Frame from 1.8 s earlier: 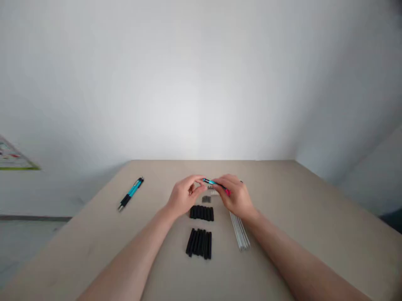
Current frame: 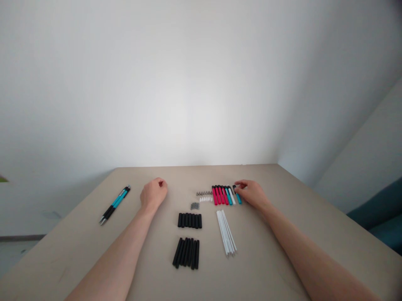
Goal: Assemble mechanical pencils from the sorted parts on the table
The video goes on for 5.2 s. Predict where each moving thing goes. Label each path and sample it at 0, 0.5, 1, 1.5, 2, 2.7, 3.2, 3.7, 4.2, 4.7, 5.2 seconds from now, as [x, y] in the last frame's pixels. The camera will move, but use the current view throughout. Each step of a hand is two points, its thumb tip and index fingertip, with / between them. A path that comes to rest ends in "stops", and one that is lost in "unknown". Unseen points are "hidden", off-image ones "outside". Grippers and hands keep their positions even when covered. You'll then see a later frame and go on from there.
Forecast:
teal and black pen: [117, 204] [117, 204] [117, 204] [117, 204] [117, 204] [119, 207] [151, 195] [198, 200] [208, 188] stops
silver cone pen tip: [102, 224] [102, 224] [102, 224] [102, 224] [102, 224] [98, 221] [142, 199] [185, 194] [190, 186] [188, 187] [190, 191]
black rubber grip sleeve: [109, 215] [109, 215] [109, 215] [109, 215] [109, 215] [108, 214] [147, 196] [190, 197] [197, 186] [195, 188] [196, 191]
left hand: [164, 183]/[165, 186] [165, 184]/[166, 186] [165, 185]/[166, 185] [164, 184]/[167, 185] [156, 185]/[151, 182] [146, 191]/[144, 187] [169, 181]/[182, 171] [227, 228]/[237, 222] [191, 189]/[193, 186] [189, 187]/[188, 192] [189, 189]/[185, 200]
right hand: [237, 189]/[234, 184] [239, 190]/[240, 193] [238, 189]/[237, 191] [237, 189]/[236, 191] [241, 187]/[238, 189] [242, 185]/[239, 188] [218, 193]/[216, 194] [209, 215]/[201, 208] [222, 186]/[220, 189] [223, 186]/[222, 196] [223, 188]/[221, 192]

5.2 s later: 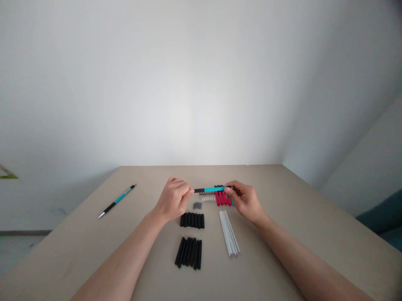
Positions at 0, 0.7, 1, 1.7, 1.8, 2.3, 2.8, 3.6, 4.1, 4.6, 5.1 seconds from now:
teal and black pen: [211, 190] [211, 188] [212, 189] [215, 185] [217, 184] [218, 181] [216, 182] [214, 182] [211, 188] stops
silver cone pen tip: [193, 191] [191, 187] [193, 190] [189, 185] [189, 183] [191, 192] [197, 193] stops
black rubber grip sleeve: [199, 191] [200, 188] [201, 189] [203, 185] [205, 182] [206, 179] [203, 180] [202, 180] [199, 188] [198, 189] [197, 186]
left hand: [192, 189]/[188, 199] [193, 188]/[191, 193] [193, 189]/[190, 196] [187, 185]/[188, 190] [188, 184]/[189, 186] [189, 192]/[195, 192] [193, 193]/[200, 191] [193, 190]/[192, 177] [196, 188]/[195, 190] [194, 187]/[192, 195] [192, 183]/[193, 189]
right hand: [226, 188]/[224, 192] [227, 187]/[226, 192] [227, 187]/[226, 192] [230, 186]/[229, 190] [232, 185]/[230, 189] [232, 183]/[231, 188] [230, 184]/[228, 188] [228, 184]/[226, 189] [224, 188]/[229, 199] [223, 188]/[224, 196] [222, 188]/[222, 196]

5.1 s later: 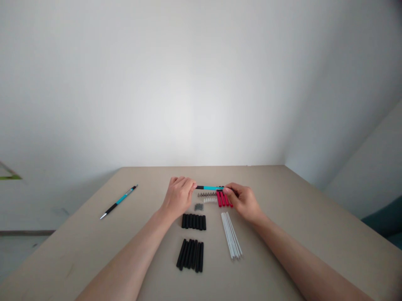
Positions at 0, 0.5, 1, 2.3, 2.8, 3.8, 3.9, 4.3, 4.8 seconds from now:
teal and black pen: [210, 188] [211, 191] [210, 192] [208, 197] [226, 183] [216, 186] stops
black rubber grip sleeve: [199, 187] [200, 190] [198, 192] [195, 198] [177, 190] [175, 218] [175, 218] [174, 222] [177, 224]
left hand: [193, 184]/[194, 190] [200, 190]/[196, 194] [202, 196]/[199, 194] [193, 196]/[188, 207] [178, 188]/[174, 201] [175, 211]/[177, 214] [173, 214]/[177, 215] [178, 215]/[175, 218] [181, 215]/[178, 219]
right hand: [224, 189]/[224, 197] [225, 187]/[232, 200] [224, 191]/[226, 200] [221, 197]/[214, 198] [237, 186]/[231, 186] [227, 189]/[223, 190] stops

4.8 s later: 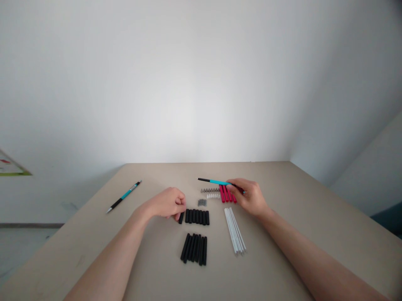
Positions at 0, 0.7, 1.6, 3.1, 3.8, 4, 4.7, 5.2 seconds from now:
teal and black pen: [218, 182] [217, 182] [212, 193] [212, 192] [214, 193] [215, 198] [215, 192] [204, 195]
left hand: [184, 210]/[182, 214] [185, 209]/[183, 214] [198, 192]/[194, 194] [197, 190]/[188, 201] [201, 193]/[197, 195] [204, 197]/[197, 199] [202, 189]/[189, 202] [208, 196]/[214, 199]
right hand: [229, 185]/[225, 187] [228, 186]/[225, 187] [222, 194]/[224, 204] [223, 192]/[227, 203] [223, 193]/[231, 205] [224, 197]/[235, 207] [227, 190]/[231, 201] [214, 200]/[213, 204]

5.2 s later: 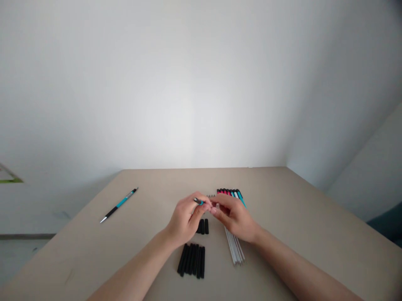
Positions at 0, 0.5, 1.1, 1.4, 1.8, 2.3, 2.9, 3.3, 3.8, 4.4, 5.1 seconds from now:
teal and black pen: [202, 203] [210, 211] [212, 207] [210, 201] [206, 203] [209, 202] [208, 204] [212, 209] [215, 218] [214, 210] [201, 197]
left hand: [206, 204]/[212, 208] [206, 208]/[213, 204] [208, 205]/[203, 212] [198, 198]/[199, 199] [195, 196]/[183, 211] [200, 202]/[199, 200] [203, 204]/[205, 200] [206, 208]/[202, 215] [207, 209]/[210, 212] [204, 209]/[205, 215] [196, 197]/[198, 199]
right hand: [212, 208]/[211, 212] [217, 215]/[218, 236] [222, 213]/[229, 221] [223, 209]/[231, 219] [223, 207]/[228, 216] [223, 208]/[231, 217] [222, 211]/[229, 221] [221, 212]/[230, 221] [217, 221]/[217, 243] [228, 221]/[228, 225] [226, 208]/[226, 214]

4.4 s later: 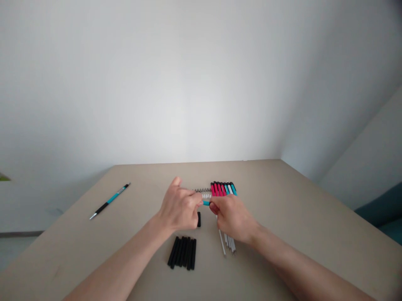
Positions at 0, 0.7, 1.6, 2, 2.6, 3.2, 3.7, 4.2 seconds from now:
teal and black pen: [205, 203] [192, 190] stops
white pen refill: [222, 240] [222, 240] [222, 240] [222, 240] [218, 231] stops
left hand: [195, 202]/[195, 208] [186, 190]/[188, 192] stops
right hand: [220, 213]/[218, 217] [217, 200]/[217, 207] [224, 202]/[223, 208] [224, 203]/[225, 209] [221, 204]/[218, 209] [218, 213]/[215, 219] [222, 224]/[219, 229] [224, 240]/[219, 246]

